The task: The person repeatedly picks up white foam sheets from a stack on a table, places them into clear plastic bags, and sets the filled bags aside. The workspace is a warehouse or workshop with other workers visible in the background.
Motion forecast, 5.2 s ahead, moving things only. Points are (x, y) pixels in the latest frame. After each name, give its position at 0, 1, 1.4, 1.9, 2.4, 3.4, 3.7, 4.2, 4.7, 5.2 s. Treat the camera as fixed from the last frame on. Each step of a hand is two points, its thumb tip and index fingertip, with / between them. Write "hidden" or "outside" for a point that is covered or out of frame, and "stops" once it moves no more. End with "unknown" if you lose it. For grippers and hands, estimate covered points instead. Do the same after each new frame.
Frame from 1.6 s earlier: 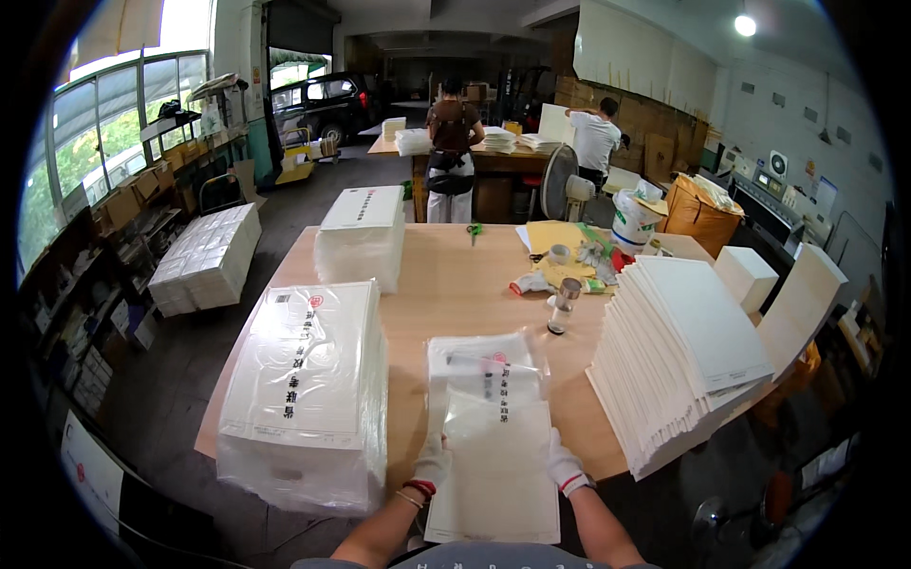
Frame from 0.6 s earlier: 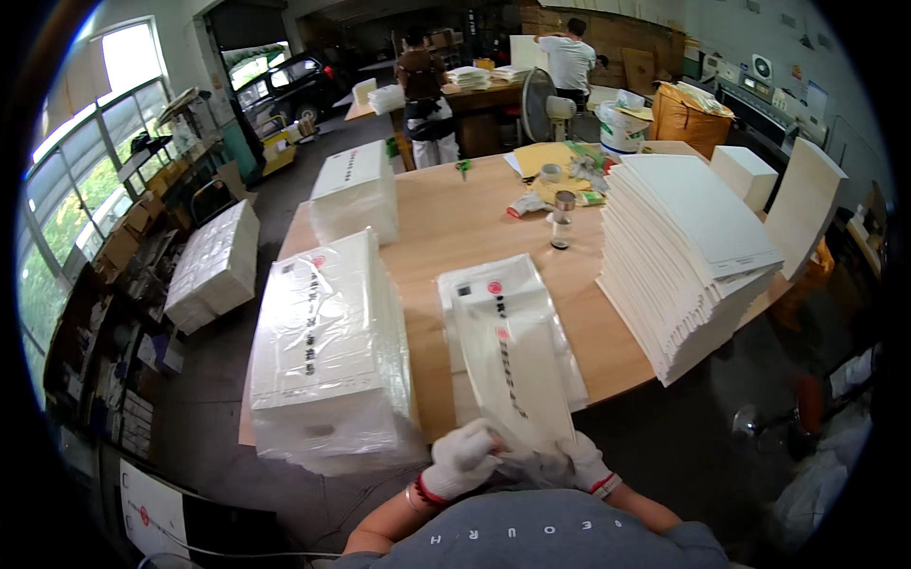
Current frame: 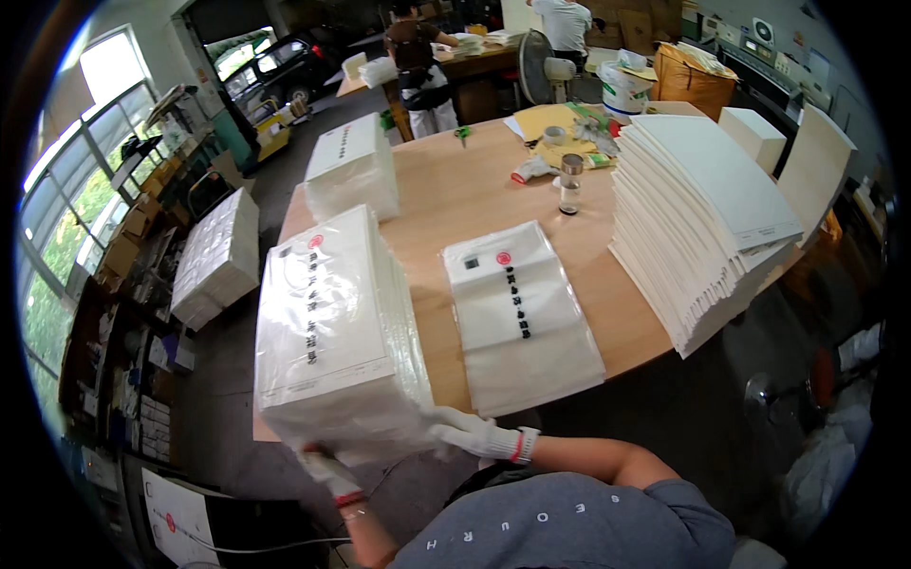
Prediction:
white foam sheet: (719, 178) (719, 178) (719, 178) (718, 166) (680, 318) (582, 359) (552, 359) (546, 384) (539, 369) (301, 299)
clear printed plastic bag: (520, 316) (514, 307) (526, 301) (527, 313) (527, 313) (542, 303) (526, 300) (546, 383) (539, 370) (302, 311)
left hand: (304, 448)/(304, 434) (498, 303)/(503, 306) (547, 301)/(539, 279) (601, 334)/(599, 307) (618, 386)/(620, 340) (598, 357)/(601, 340) (524, 343)/(524, 330) (497, 464)/(492, 459) (515, 448)/(517, 445) (252, 415)/(257, 412)
right hand: (434, 428)/(426, 417) (573, 352)/(580, 346) (553, 361)/(550, 347) (752, 222)/(752, 205) (752, 332)/(741, 329) (595, 374)/(612, 356) (591, 323)/(602, 314) (602, 445)/(604, 421) (623, 427)/(617, 420) (397, 406)/(388, 403)

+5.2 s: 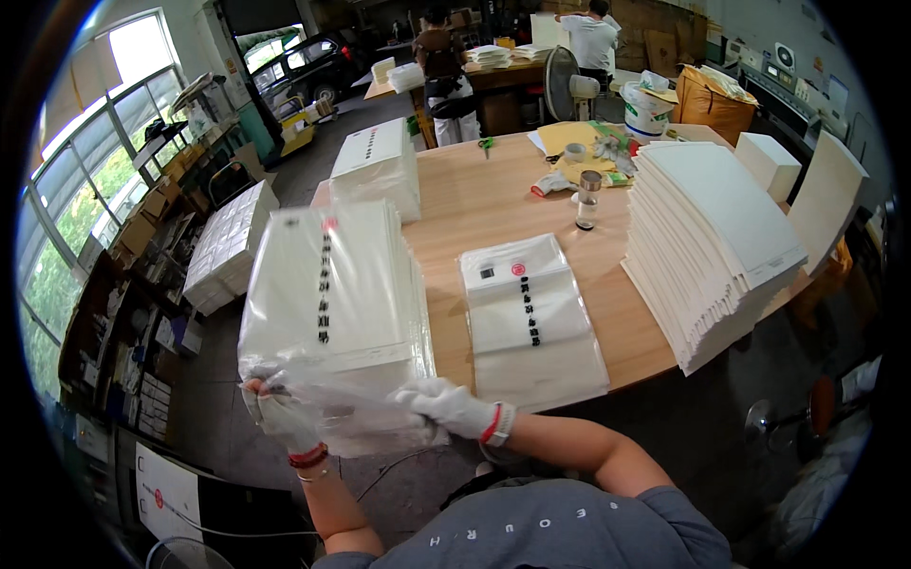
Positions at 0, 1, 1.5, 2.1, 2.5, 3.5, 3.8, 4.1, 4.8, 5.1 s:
white foam sheet: (723, 206) (723, 206) (723, 206) (737, 199) (705, 303) (589, 376) (557, 367) (551, 381) (543, 370) (535, 358)
clear printed plastic bag: (530, 320) (537, 305) (539, 307) (548, 311) (548, 311) (533, 310) (538, 302) (539, 306) (543, 375) (535, 364)
left hand: (262, 392)/(268, 390) (537, 353)/(537, 354) (551, 293)/(552, 281) (591, 330)/(589, 304) (661, 339)/(670, 336) (584, 322)/(587, 303) (574, 367)/(578, 350) (499, 361)/(495, 354) (484, 461)/(486, 459) (515, 444)/(509, 441)
right hand: (408, 396)/(398, 394) (547, 364)/(543, 359) (535, 344)/(535, 332) (756, 264)/(759, 243) (713, 388)/(700, 369) (606, 409)/(617, 397) (600, 347)/(616, 333) (599, 354)/(606, 328) (617, 459)/(615, 442) (575, 425)/(566, 414)

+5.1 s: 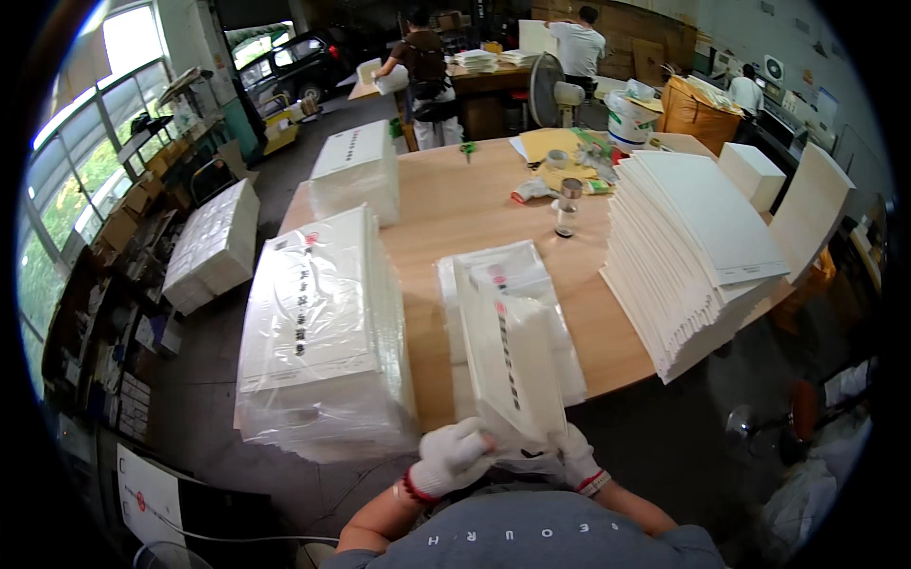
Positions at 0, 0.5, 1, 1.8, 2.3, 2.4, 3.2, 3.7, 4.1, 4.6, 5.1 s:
white foam sheet: (510, 367) (309, 298) stops
clear printed plastic bag: (510, 373) (309, 304) stops
white foam sheet: (709, 213) (709, 213) (709, 213) (709, 213) (709, 213) (722, 218) (670, 326) (634, 365) (543, 378) (526, 399) (519, 379)
clear printed plastic bag: (505, 284) (505, 284) (508, 320) (505, 317) (510, 328) (510, 328) (510, 328) (510, 327) (509, 310) (516, 324) (519, 383)
left hand: (489, 453)/(483, 450) (246, 417)/(247, 413) (520, 393)/(516, 389) (525, 311)/(525, 306) (531, 329)/(522, 301) (540, 330)/(534, 302) (614, 412)/(614, 358) (539, 317)/(536, 297) (569, 375)/(571, 353) (476, 371)/(471, 369) (472, 466)/(470, 465)
right hand: (551, 433)/(542, 422) (376, 412)/(367, 407) (562, 440)/(557, 438) (517, 348)/(521, 338) (693, 302)/(698, 272) (721, 275)/(733, 241) (696, 382)/(686, 367) (616, 432)/(641, 406) (580, 374)/(593, 361) (572, 374)/(582, 344) (580, 460)/(581, 440)

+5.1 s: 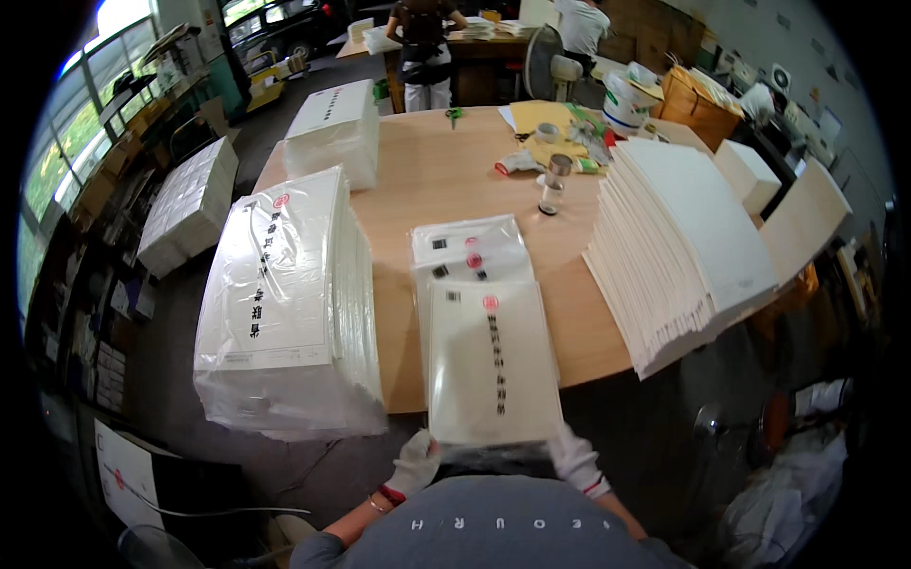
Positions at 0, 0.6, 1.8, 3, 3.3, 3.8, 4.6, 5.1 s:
white foam sheet: (491, 363) (373, 268) (268, 263) stops
clear printed plastic bag: (491, 367) (373, 284) (268, 263) stops
white foam sheet: (700, 220) (700, 220) (700, 220) (724, 218) (683, 326) (659, 350) (498, 369) (490, 382)
clear printed plastic bag: (470, 259) (470, 259) (485, 303) (494, 314) (494, 314) (494, 314) (476, 291) (489, 382)
left hand: (438, 453)/(436, 452) (298, 435)/(314, 428) (489, 356)/(482, 360) (566, 351)/(569, 321) (620, 364)/(630, 351) (559, 402)/(566, 354) (478, 350)/(477, 336) (438, 453)/(431, 449)
right hand: (550, 453)/(552, 432) (457, 371)/(445, 364) (503, 364)/(496, 364) (733, 283)/(736, 271) (683, 407)/(673, 387) (611, 410)/(633, 391) (542, 329)/(553, 315) (533, 445)/(533, 421)

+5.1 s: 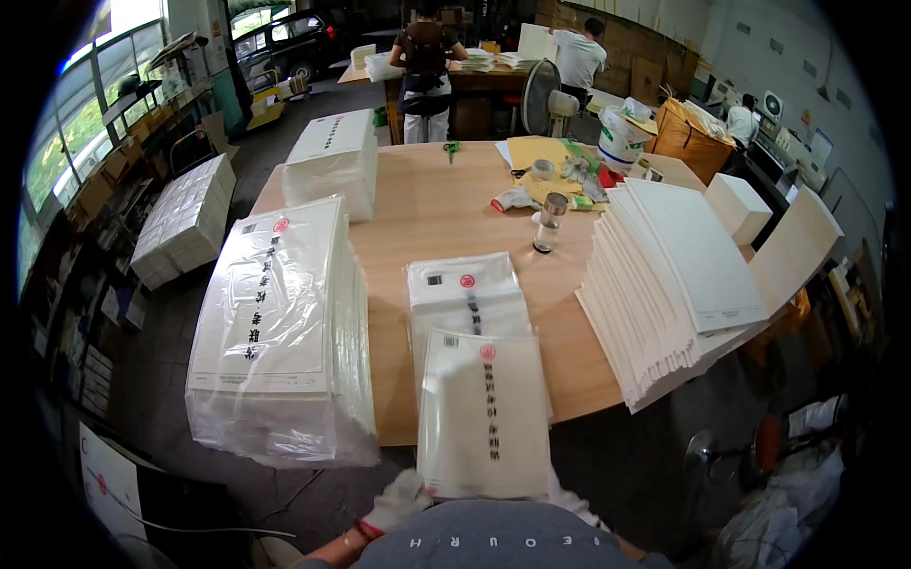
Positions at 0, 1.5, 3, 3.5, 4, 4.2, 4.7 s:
white foam sheet: (484, 415) (270, 289) stops
clear printed plastic bag: (484, 415) (270, 289) stops
white foam sheet: (695, 252) (695, 252) (695, 252) (672, 319) (637, 374) (621, 380) (525, 405)
clear printed plastic bag: (467, 302) (467, 302) (495, 343) (484, 351) (484, 351) (480, 355) (493, 362)
left hand: (431, 482)/(424, 478) (457, 460)/(458, 450) (501, 381)/(496, 353) (614, 401)/(623, 391) (561, 484)/(583, 429) (496, 389)/(489, 354) (552, 394)/(557, 377)
right hand: (525, 476)/(525, 453) (498, 464)/(494, 459) (699, 327)/(712, 298) (652, 421)/(655, 406) (585, 441)/(602, 419) (591, 442)/(610, 421) (537, 426)/(548, 412)

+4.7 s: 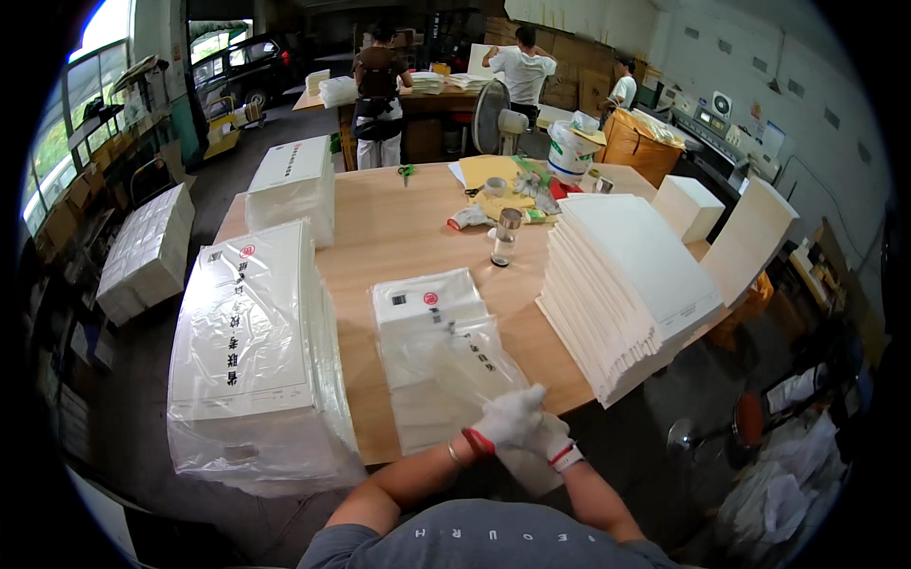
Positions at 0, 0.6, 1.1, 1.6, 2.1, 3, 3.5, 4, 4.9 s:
white foam sheet: (498, 413) (464, 420) (462, 429) (452, 405) (230, 320) (237, 314) stops
clear printed plastic bag: (463, 373) (453, 359) (463, 428) (454, 410) (230, 332) (237, 314) stops
white foam sheet: (643, 259) (643, 259) (643, 259) (643, 259) (643, 259) (643, 259) (643, 259) (643, 259) (612, 364)
clear printed plastic bag: hidden hidden (436, 319) (436, 319) (436, 319) (449, 349) (447, 354) (465, 365) (449, 388)
left hand: (523, 397)/(526, 381) (407, 399)/(406, 396) (425, 511)/(418, 512) (435, 485)/(436, 483) (168, 435)/(172, 431) (462, 398)/(454, 402) (455, 343)/(454, 336) (467, 379)/(460, 353) (571, 458)/(570, 409)
right hand: (514, 431)/(522, 416) (509, 393)/(515, 369) (523, 500)/(517, 473) (507, 472)/(501, 460) (311, 444)/(300, 440) (473, 409)/(465, 406) (442, 382)/(441, 374) (651, 339)/(667, 304) (632, 414)/(620, 399)

